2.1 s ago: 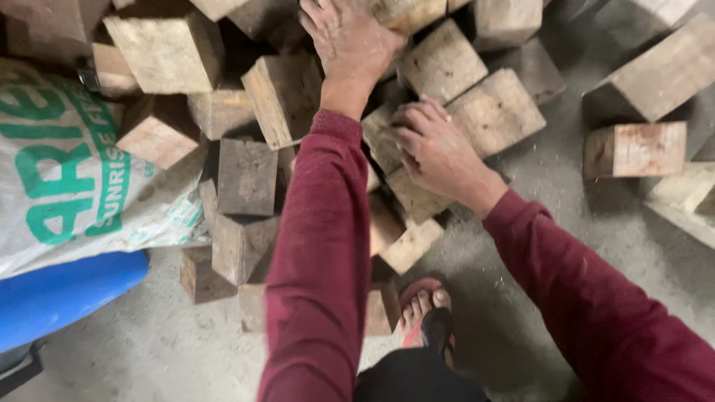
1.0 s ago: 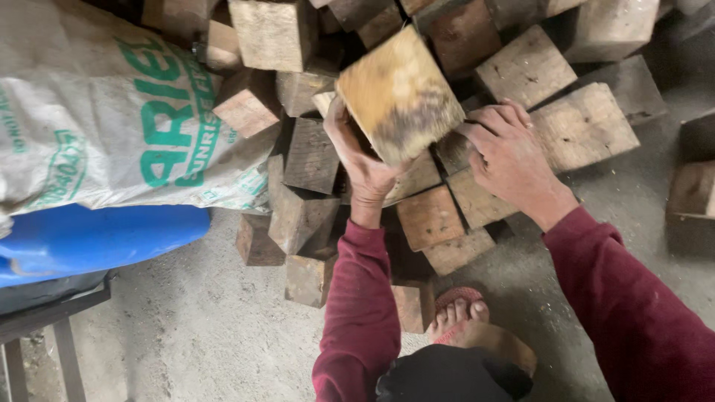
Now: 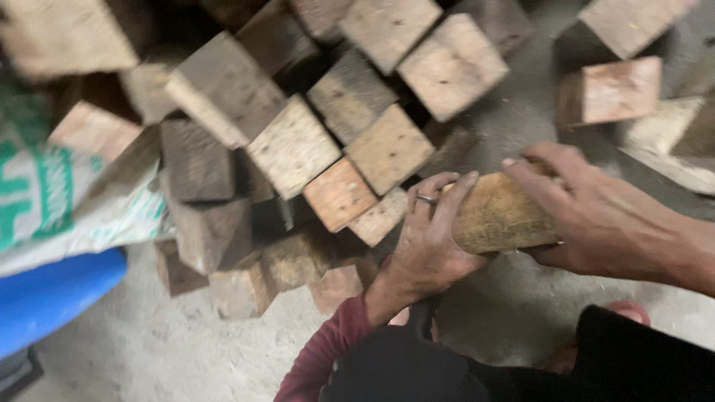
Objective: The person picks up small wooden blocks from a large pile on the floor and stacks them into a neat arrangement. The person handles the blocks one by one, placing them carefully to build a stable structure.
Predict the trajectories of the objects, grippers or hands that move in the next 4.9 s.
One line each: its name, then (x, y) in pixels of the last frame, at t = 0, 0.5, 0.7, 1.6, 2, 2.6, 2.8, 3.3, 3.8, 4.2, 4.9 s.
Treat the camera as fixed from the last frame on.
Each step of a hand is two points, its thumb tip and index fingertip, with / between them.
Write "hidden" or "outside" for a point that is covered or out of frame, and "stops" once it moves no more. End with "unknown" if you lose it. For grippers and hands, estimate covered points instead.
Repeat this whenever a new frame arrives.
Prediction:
yellowish wooden block with dark stain: (503, 210) (510, 223) (603, 245) (663, 332) (700, 324) (692, 300) (705, 304) (600, 299) (553, 218) (526, 221) (503, 194)
small tan wooden block: (491, 214) (491, 214) (491, 214) (491, 214) (491, 214) (491, 214) (491, 214) (481, 208) (471, 202) (454, 192) hidden
large pale wooden block with grey sides: (452, 67) (452, 67) (452, 67) (452, 67) (452, 67) (452, 67) (452, 67) (452, 67) (452, 67) (452, 67) (460, 24)
left hand: (493, 255)/(472, 177) (485, 266)/(505, 202) (519, 249)/(569, 199) (640, 198)/outside (668, 284)/outside (678, 300)/outside (696, 306)/outside (537, 269)/(572, 264) (480, 186)/(526, 175) (459, 200)/(513, 173) (457, 55)/outside
right hand: (537, 261)/(511, 164) (528, 268)/(546, 180) (598, 290)/(667, 230) (630, 341)/(700, 347) (684, 339)/(708, 335) (673, 326)/outside (688, 328)/outside (579, 323)/(628, 295) (539, 249)/(590, 205) (508, 254)/(552, 207) (495, 231)/(530, 171)

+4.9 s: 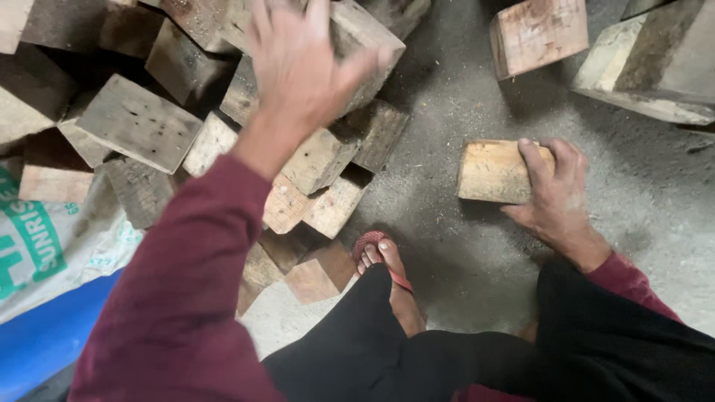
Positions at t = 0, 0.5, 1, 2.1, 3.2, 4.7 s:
yellowish wooden block with dark stain: (503, 171) (501, 166) (501, 164) (510, 173) (519, 175) (515, 176)
large pale wooden block with grey sides: (360, 50) (473, 34) (487, 1) stops
olive-tan wooden block: (321, 160) (321, 160) (314, 156) (447, 204) stops
weathered brown wooden block: (242, 92) (242, 92) (254, 102) (407, 242) stops
left hand: (394, 58)/(332, 7) (462, 91)/(463, 11) (287, 106)/(242, 85) (330, 74)/(256, 74) unknown
right hand: (504, 209)/(524, 143) (508, 205)/(522, 141) (510, 198)/(525, 137) (506, 202)/(533, 144) (520, 207)/(538, 143) (516, 209)/(540, 144)

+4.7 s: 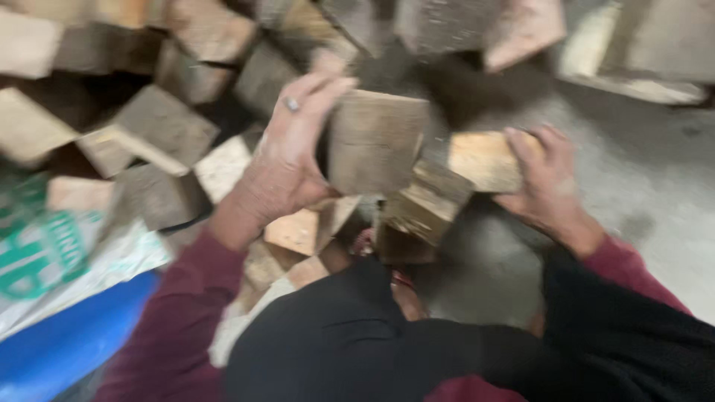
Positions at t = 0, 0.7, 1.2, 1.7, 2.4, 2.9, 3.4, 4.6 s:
yellowish wooden block with dark stain: (492, 162) (622, 178) (626, 186) (611, 183) (606, 192) (609, 181) (529, 173) (523, 170)
olive-tan wooden block: (430, 201) (430, 201) (430, 201) (430, 201) (430, 201) (430, 201) (458, 184) (318, 122)
grey-brown wooden block: (374, 142) (548, 129) (539, 160) (537, 142) (678, 106) outside hidden hidden
left hand: (360, 188)/(346, 83) (550, 152)/(617, 103) (547, 201)/(604, 147) (543, 194)/(602, 131) (652, 180)/outside outside (440, 192)/(495, 155) (299, 44)/(309, 36)
right hand: (498, 194)/(509, 128) (615, 209)/(672, 156) (612, 216)/(671, 160) (601, 213)/(657, 161) (594, 218)/(660, 167) (600, 215)/(666, 164) (535, 213)/(565, 148) (526, 207)/(550, 146)

